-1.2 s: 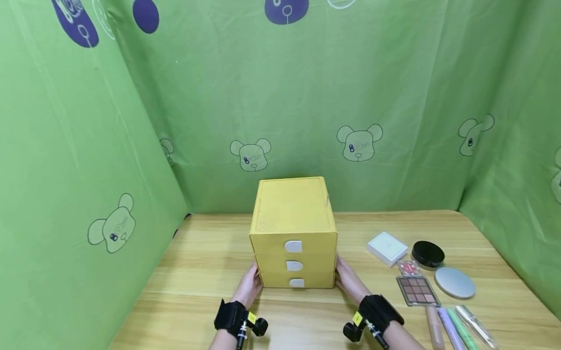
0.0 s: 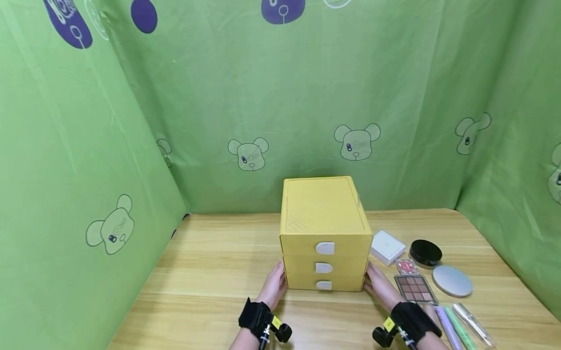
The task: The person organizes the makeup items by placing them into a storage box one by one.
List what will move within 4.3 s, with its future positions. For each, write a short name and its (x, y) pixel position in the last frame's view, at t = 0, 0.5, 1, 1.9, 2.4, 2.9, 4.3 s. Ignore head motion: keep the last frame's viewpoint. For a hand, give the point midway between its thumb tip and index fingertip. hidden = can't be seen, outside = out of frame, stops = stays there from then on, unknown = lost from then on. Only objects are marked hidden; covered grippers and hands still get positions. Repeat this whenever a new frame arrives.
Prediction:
yellow drawer with white handle: (321, 246) (325, 246) (325, 246) (324, 247) (327, 255) (329, 260) (334, 276)

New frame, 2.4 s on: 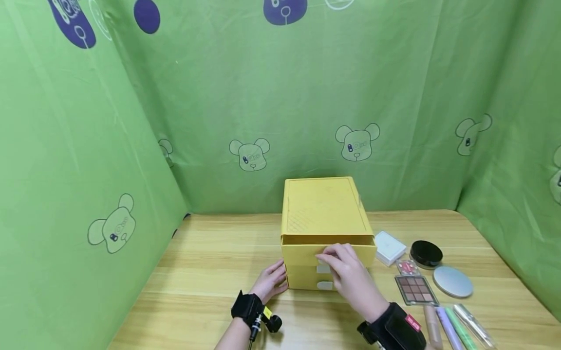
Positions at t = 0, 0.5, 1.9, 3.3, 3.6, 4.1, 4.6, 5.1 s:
yellow drawer with white handle: (328, 255) (330, 261) (335, 275) stops
round black-lidded powder jar: (426, 254) (426, 254) (426, 254) (426, 254) (421, 250) (421, 251) (422, 250) (416, 216)
right hand: (337, 259) (341, 277) (346, 313) (422, 232) (429, 245) (431, 249) (432, 246) (428, 211)

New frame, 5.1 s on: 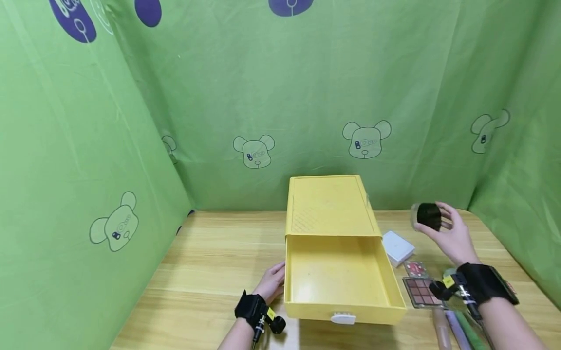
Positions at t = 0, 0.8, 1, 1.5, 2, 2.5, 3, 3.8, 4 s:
round black-lidded powder jar: (427, 217) (347, 216) (330, 232) (313, 258) (308, 264) (302, 258) (301, 250) (305, 250) (305, 250)
right hand: (439, 212) (357, 214) (339, 230) (322, 260) (320, 264) (314, 257) (315, 246) (331, 247) (360, 215)

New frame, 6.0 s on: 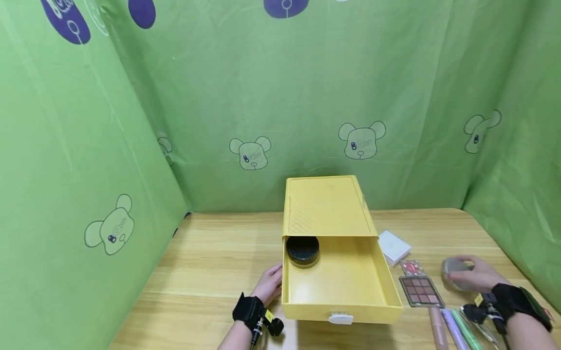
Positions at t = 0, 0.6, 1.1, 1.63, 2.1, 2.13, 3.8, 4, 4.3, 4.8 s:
round silver compact: (456, 274) (423, 226) (377, 212) (340, 240) (335, 259) (335, 260) (336, 254) (335, 254) (343, 252) (343, 252)
right hand: (464, 261) (433, 222) (385, 212) (347, 241) (345, 262) (345, 263) (355, 260) (354, 259) (342, 256) (380, 201)

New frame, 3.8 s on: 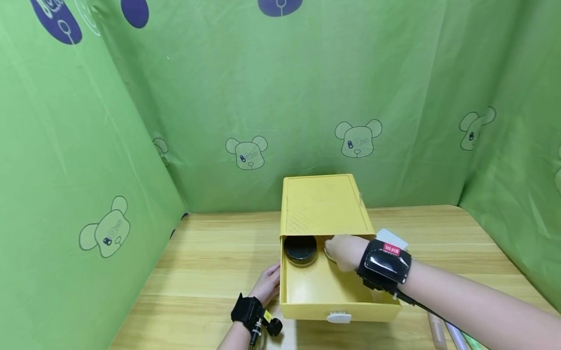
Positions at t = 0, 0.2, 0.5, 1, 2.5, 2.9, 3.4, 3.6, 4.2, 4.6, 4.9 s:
white square makeup box: (391, 239) (391, 239) (391, 239) (391, 239) (386, 242) (386, 242) (387, 236) (388, 226) (379, 200) (342, 239) (331, 268)
right hand: (353, 258) (351, 257) (340, 254) (376, 198) (396, 242) (396, 242) (397, 233) (401, 221) (393, 196) (353, 235) (342, 264)

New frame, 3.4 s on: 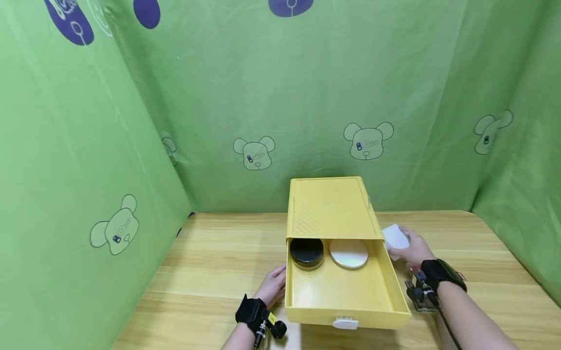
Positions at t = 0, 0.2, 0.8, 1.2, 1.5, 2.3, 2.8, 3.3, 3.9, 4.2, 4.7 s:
white square makeup box: (395, 240) (397, 230) (390, 203) (351, 243) (339, 272) (332, 283) stops
right hand: (406, 237) (410, 225) (404, 200) (361, 239) (350, 269) (349, 284) (349, 288) (347, 290) (343, 283) (345, 304) (347, 342)

